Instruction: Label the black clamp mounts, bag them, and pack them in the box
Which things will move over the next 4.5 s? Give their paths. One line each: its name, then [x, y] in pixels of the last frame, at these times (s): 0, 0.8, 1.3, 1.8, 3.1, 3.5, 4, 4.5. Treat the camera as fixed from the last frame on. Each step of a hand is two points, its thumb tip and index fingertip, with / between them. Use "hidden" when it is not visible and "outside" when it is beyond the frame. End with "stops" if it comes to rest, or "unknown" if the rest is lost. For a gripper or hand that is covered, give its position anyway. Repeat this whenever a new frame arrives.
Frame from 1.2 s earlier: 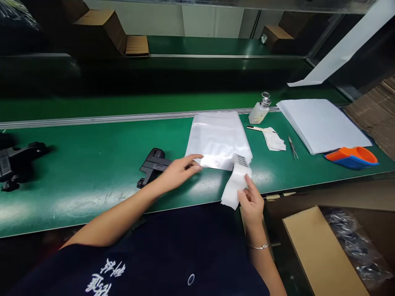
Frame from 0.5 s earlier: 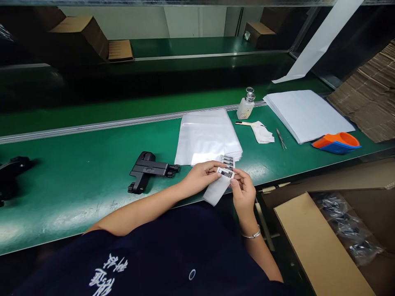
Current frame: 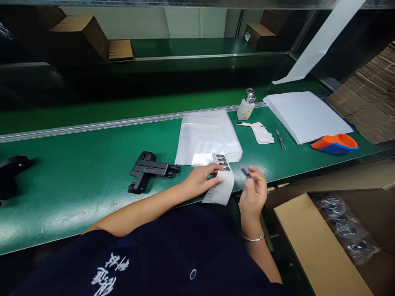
black clamp mount: [150, 169] [157, 176] [154, 179] hidden [152, 181] [184, 166] [216, 158] [216, 158]
white strip of barcode labels: [221, 181] [250, 157] stops
small barcode sticker: [246, 173] [189, 164] [164, 179] [163, 179] [162, 179] [191, 172] [219, 164] [220, 164]
clear plastic bag: [207, 137] [207, 137] [207, 137] [207, 137] [207, 137] [207, 137] [203, 135] [170, 121]
left hand: [221, 178]/[224, 172] [146, 170]/[151, 160] [153, 176]/[156, 164] unknown
right hand: [241, 179]/[245, 173] [194, 159]/[196, 165] [166, 173]/[170, 178] [166, 173]/[170, 178] [173, 179]/[167, 165] [204, 180]/[206, 163] [229, 174]/[241, 159] [230, 174]/[243, 161]

